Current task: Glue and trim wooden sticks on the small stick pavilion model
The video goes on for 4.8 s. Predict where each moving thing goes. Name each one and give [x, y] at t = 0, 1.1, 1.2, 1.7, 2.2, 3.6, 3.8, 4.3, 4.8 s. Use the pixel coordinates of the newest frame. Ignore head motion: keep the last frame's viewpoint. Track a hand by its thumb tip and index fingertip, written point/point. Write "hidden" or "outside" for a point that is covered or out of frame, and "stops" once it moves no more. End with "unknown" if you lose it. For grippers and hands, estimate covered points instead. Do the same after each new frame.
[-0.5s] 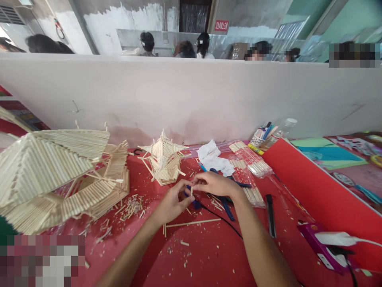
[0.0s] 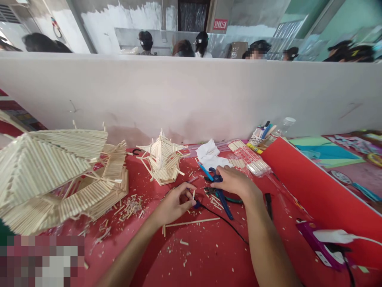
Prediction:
short wooden stick: [193, 195] [190, 187] [190, 186] [190, 187] [191, 189] [189, 186] [189, 186] [188, 187] hidden
blue-handled cutting pliers: [220, 194] [216, 182] [214, 185] [206, 191] [204, 191] [200, 190] [200, 190] [199, 190] [195, 190]
left hand: [197, 202]/[197, 192] [193, 193]/[192, 183] [193, 192]/[192, 183] [194, 194]/[193, 184] [193, 195]/[194, 185] [189, 193]/[192, 183] [189, 193]/[192, 183] [188, 194]/[193, 183] [185, 193]/[191, 188]
right hand: [213, 185]/[217, 177] [223, 190]/[213, 178] [222, 190]/[211, 181] [217, 195]/[207, 189] [206, 195]/[209, 197] [199, 195]/[206, 195] [199, 195]/[206, 195] [198, 195]/[209, 197] [191, 193]/[203, 194]

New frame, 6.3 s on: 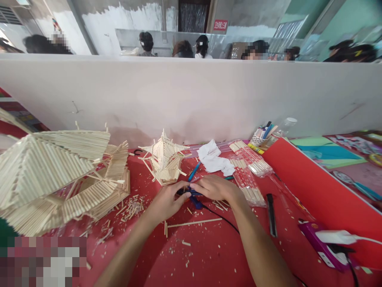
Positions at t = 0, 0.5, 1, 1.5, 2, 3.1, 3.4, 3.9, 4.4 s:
blue-handled cutting pliers: [193, 191] [194, 192] [195, 192] [194, 193] [194, 197] [197, 199] [198, 198] [199, 195] [200, 192]
left hand: [191, 194]/[194, 189] [192, 194]/[190, 189] [191, 196]/[188, 190] [186, 193]/[185, 188] [189, 206]/[193, 186] [185, 199]/[190, 194] [185, 198]/[190, 194] [186, 196]/[192, 192] [182, 192]/[189, 192]
right hand: [190, 186]/[203, 196] [188, 190]/[202, 198] [190, 195]/[206, 199] [192, 188]/[203, 197] [200, 191]/[210, 197] [205, 190]/[211, 199] [205, 189]/[211, 198] [208, 187]/[214, 197] [208, 185]/[219, 194]

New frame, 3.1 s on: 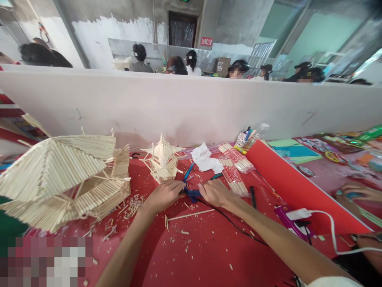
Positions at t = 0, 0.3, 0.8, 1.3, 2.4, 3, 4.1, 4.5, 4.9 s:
short wooden stick: hidden hidden hidden hidden [190, 182] [185, 178] [182, 179] [186, 177] [186, 177]
blue-handled cutting pliers: [194, 193] [194, 193] [195, 190] [196, 187] [217, 167] stops
left hand: [183, 193]/[187, 189] [183, 193]/[187, 189] [184, 191]/[189, 187] [180, 188]/[187, 188] [186, 185]/[189, 183] [180, 181]/[182, 180] [177, 182]/[179, 184] [185, 185]/[182, 191] [182, 181]/[182, 182]
right hand: [200, 185]/[205, 194] [200, 185]/[205, 193] [202, 183]/[208, 192] [202, 181]/[212, 189] [193, 185]/[188, 181] [186, 176]/[185, 179] [185, 179]/[183, 181] [192, 172]/[185, 176] [189, 174]/[185, 178]

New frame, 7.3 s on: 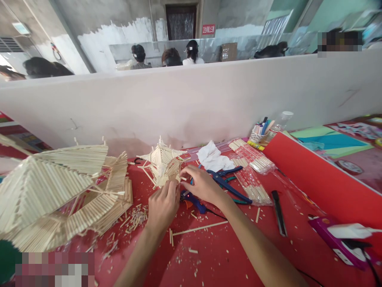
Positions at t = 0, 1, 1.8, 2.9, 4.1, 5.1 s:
left hand: [175, 187]/[176, 187] [189, 211]/[189, 220] [174, 189]/[178, 183] [174, 187]/[175, 187] [202, 251]/[191, 239] [188, 200]/[195, 200]
right hand: [182, 181]/[180, 179] [184, 182]/[178, 186] [182, 182]/[178, 185] [183, 182]/[179, 185] [194, 193]/[194, 192] [194, 195]/[194, 194]

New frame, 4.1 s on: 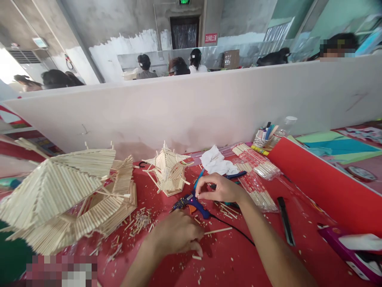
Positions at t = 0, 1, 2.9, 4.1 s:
blue hot glue gun: [194, 204] [194, 204] [213, 175] [199, 188]
left hand: [206, 257]/[195, 244] [192, 204]/[199, 204] [170, 191]/[174, 191] [170, 192]/[174, 192]
right hand: [198, 197]/[197, 196] [197, 199]/[198, 199] [213, 187]/[208, 179] [198, 191]/[208, 190]

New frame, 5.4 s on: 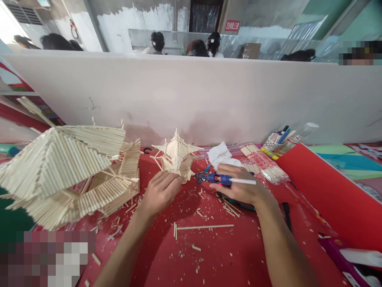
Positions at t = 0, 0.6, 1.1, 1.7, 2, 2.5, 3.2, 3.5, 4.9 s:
left hand: [178, 182]/[183, 182] [178, 182]/[183, 182] [178, 182]/[183, 182] [179, 182]/[183, 182] [179, 182]/[183, 182] [183, 182]/[188, 183] [190, 182]/[193, 183] [190, 182]/[193, 183] [187, 181]/[191, 179]
right hand: [209, 183]/[219, 184] [210, 184]/[221, 186] [211, 181]/[221, 184] [210, 187]/[216, 187] [211, 184]/[218, 184] [212, 183]/[220, 185] [215, 184]/[221, 185] stops

